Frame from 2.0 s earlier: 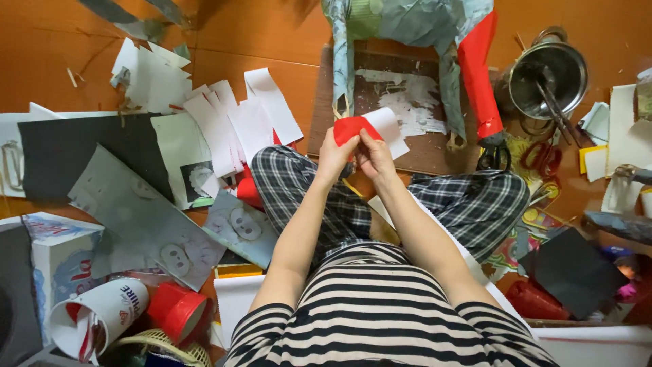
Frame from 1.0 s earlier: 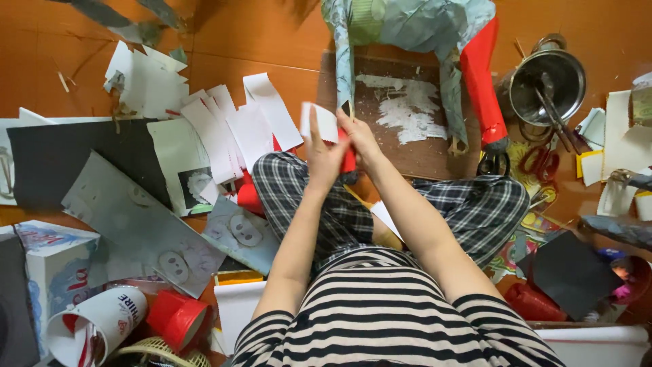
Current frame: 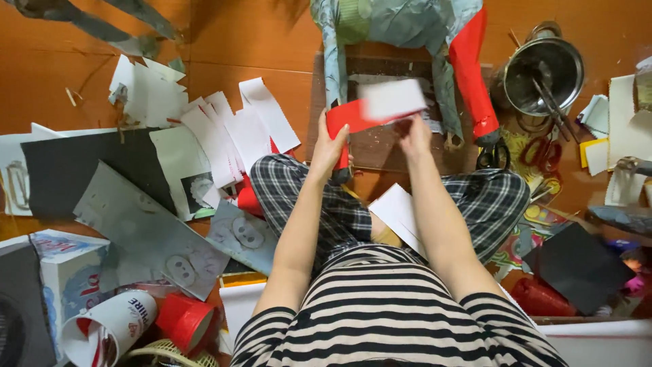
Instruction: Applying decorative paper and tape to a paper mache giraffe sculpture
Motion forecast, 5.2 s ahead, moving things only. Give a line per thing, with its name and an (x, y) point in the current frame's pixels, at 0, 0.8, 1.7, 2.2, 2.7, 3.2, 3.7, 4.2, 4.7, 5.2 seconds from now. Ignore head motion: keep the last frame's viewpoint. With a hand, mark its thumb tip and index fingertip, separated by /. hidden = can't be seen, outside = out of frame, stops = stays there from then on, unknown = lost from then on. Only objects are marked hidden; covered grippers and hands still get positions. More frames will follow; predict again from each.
red paper strip with white back: (372, 106) (330, 122) (343, 96) (361, 104) (319, 109) (355, 76) (335, 96) (328, 101) (337, 120) (332, 122)
left hand: (347, 126)/(327, 109) (348, 136)/(306, 111) (356, 117)/(332, 101) (358, 133)/(332, 107) (330, 118)/(289, 94) (332, 78)/(323, 60) (341, 103)/(328, 96) (348, 109)/(309, 78) (328, 75)/(319, 50) (334, 73)/(331, 50)
right hand: (415, 110)/(409, 113) (325, 119)/(334, 118) (362, 105)/(364, 107) (321, 102)/(338, 114) (323, 91)/(318, 102) (339, 94)/(341, 107) (350, 104)/(351, 115) (326, 59)/(319, 76) (390, 66)/(389, 55) (548, 110)/(547, 115)

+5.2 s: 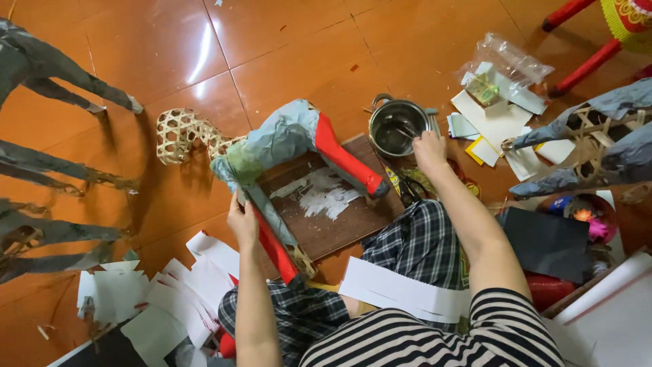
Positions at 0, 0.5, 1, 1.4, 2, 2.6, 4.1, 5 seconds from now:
paper mache animal sculpture: (273, 143) (270, 146) (259, 148) (233, 166) (218, 172) (242, 162) (244, 168) (215, 189)
red paper strip with white back: (267, 236) (266, 237) (266, 229) (271, 230) (268, 226) (271, 228) (267, 197) (278, 233)
thin glue stick: (407, 133) (405, 131) (404, 158) (276, 191) (254, 203) (321, 157) (413, 162) (413, 162)
left hand: (248, 202)/(237, 188) (242, 200)/(233, 186) (240, 196)/(234, 181) (239, 206)/(230, 193) (254, 219)/(230, 195) (254, 215)/(230, 191) (270, 195)/(256, 196) (304, 244)/(289, 235)
right hand: (414, 138)/(417, 141) (401, 148)/(406, 149) (425, 168)/(416, 161) (316, 200)/(305, 189) (296, 206)/(283, 202) (342, 166)/(333, 155) (275, 192)/(281, 194) (239, 195)/(249, 206)

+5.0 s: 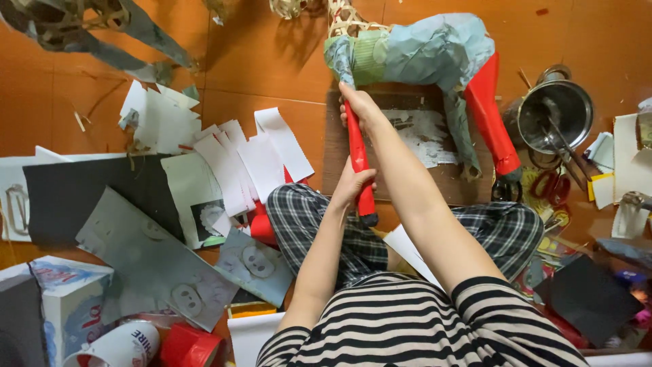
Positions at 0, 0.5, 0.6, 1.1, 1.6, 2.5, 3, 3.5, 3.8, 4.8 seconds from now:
paper mache animal sculpture: (410, 56) (448, 44) (471, 35) outside (542, 101) (504, 74) stops
red paper strip with white back: (357, 143) (354, 125) (352, 114) (494, 64) (452, 148) (452, 148) (452, 148) (452, 148) hidden hidden
black paper sheet: (589, 300) (589, 300) (589, 300) (589, 300) (573, 307) (551, 245) (457, 198) (574, 256) (556, 277) (556, 277)
small black paper sheet: hidden hidden hidden hidden hidden hidden (442, 187) (425, 200) (426, 222) (398, 197)
left hand: (378, 170)/(366, 152) (346, 160)/(333, 150) (359, 170)/(344, 144) (320, 123)/(349, 106) (383, 153)/(375, 126) (423, 231)/(426, 224) (426, 197)/(424, 195) (407, 193)/(401, 186) (404, 211)/(399, 199) (368, 185)/(380, 186)
right hand: (342, 81)/(342, 99) (375, 162)/(353, 171) (371, 152)/(370, 139) (491, 155)/(458, 117) (607, 339)/(599, 331) (478, 244)/(487, 247) (419, 208)/(434, 218) (584, 289)/(594, 290) (528, 237)/(536, 228) (441, 196)/(451, 166)

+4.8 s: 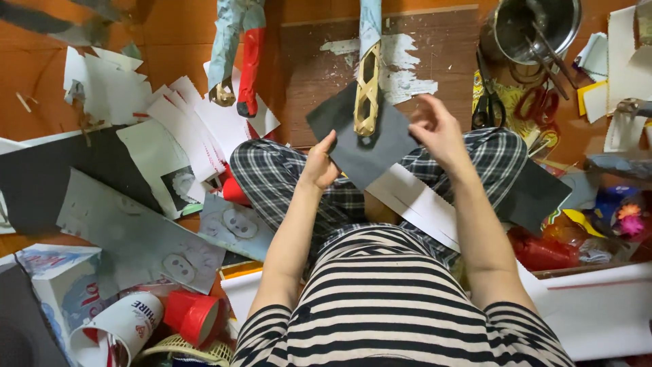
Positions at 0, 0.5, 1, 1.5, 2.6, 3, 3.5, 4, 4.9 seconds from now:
paper mache animal sculpture: (290, 10) (290, 10) outside outside outside (297, 5) (290, 10) outside outside
small black paper sheet: (365, 138) (342, 116) (346, 111) (360, 122) (360, 125) (360, 130) (359, 130) (355, 143) (359, 132)
red paper strip with white back: (418, 202) (418, 202) (418, 202) (418, 202) (418, 202) (418, 202) (401, 195) (406, 182) (464, 150)
left hand: (333, 130)/(346, 129) (356, 138)/(355, 124) (370, 113)/(347, 100) (371, 102)/(340, 67) (386, 101)/(361, 70) (386, 101)/(369, 82) (367, 107)/(361, 86) (367, 119)/(356, 102) (367, 104)/(355, 94)
right hand: (408, 130)/(416, 94) (371, 111)/(371, 113) (359, 101)/(370, 96) (357, 102)/(367, 89) (365, 118)/(372, 109) (372, 116)/(367, 99) (397, 184)/(408, 178) (411, 164)/(408, 161) (548, 23)/(552, 23)

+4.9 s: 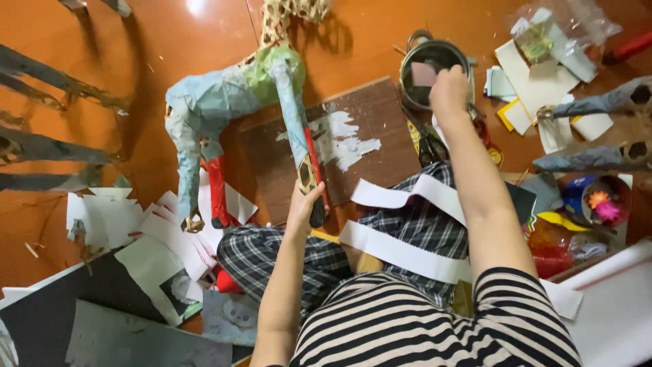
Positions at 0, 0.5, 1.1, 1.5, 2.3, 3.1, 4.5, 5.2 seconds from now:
paper mache animal sculpture: (232, 94) (232, 86) (225, 122) (225, 122) (225, 122) (230, 118) (228, 121) (226, 116)
small black paper sheet: (317, 212) (317, 207) (301, 217) (301, 217) (301, 217) hidden (306, 226) (315, 220)
red paper strip with white back: (428, 190) (419, 194) (373, 169) (341, 190) (351, 187) (360, 170) (251, 175) (335, 158)
left hand: (323, 183)/(312, 178) (326, 183)/(320, 184) (273, 177)/(282, 174) (299, 195)/(298, 197) (307, 204)/(292, 192) (325, 198)/(307, 180) (264, 167)/(249, 166) (325, 180)/(303, 172)
right hand: (441, 81)/(444, 80) (397, 90)/(394, 90) (338, 179)/(321, 161) (330, 218)/(327, 215) (332, 196)/(339, 196) (294, 181)/(301, 184) (294, 199)/(316, 161) (325, 176)/(325, 184)

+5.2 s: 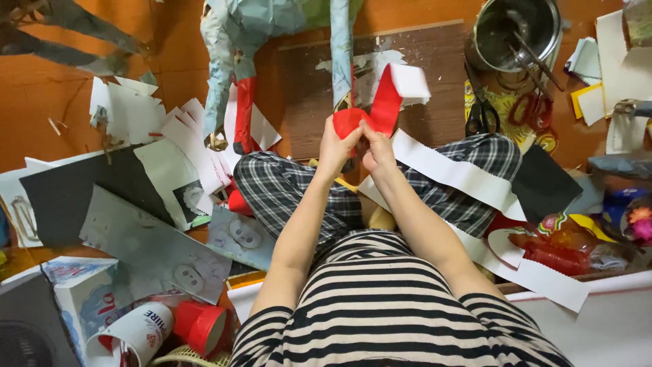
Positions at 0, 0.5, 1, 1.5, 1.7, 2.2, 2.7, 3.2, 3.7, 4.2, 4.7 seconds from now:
paper mache animal sculpture: (275, 18) (278, 15) (274, 17) (278, 25) (273, 24) (270, 24) (268, 24) (265, 21) (267, 22) (260, 18) (265, 27)
small black paper sheet: (348, 165) (352, 165) (343, 175) (336, 178) (339, 180) (343, 181) (344, 192) (337, 188) (339, 189) (336, 191) (337, 194)
red paper strip with white back: (385, 102) (395, 90) (282, 69) (366, 92) (362, 99) (370, 86) (314, 99) (361, 74) (340, 97) (325, 61) (346, 74)
left hand: (365, 125)/(344, 109) (365, 133)/(342, 107) (316, 57)/(281, 25) (353, 121)/(338, 109) (356, 124)/(336, 111) (355, 125)/(336, 108) (316, 89)/(277, 62) (340, 94)/(310, 77) (354, 105)/(328, 80) (320, 52)/(297, 0) (351, 78)/(332, 66)
right hand: (365, 120)/(362, 129) (335, 99)/(343, 108) (331, 119)/(364, 85) (354, 111)/(357, 119) (387, 107)/(390, 110) (337, 116)/(341, 106) (337, 91)/(329, 111) (352, 88)/(352, 98) (328, 75)/(332, 82) (313, 88)/(341, 46) (360, 78)/(359, 85)

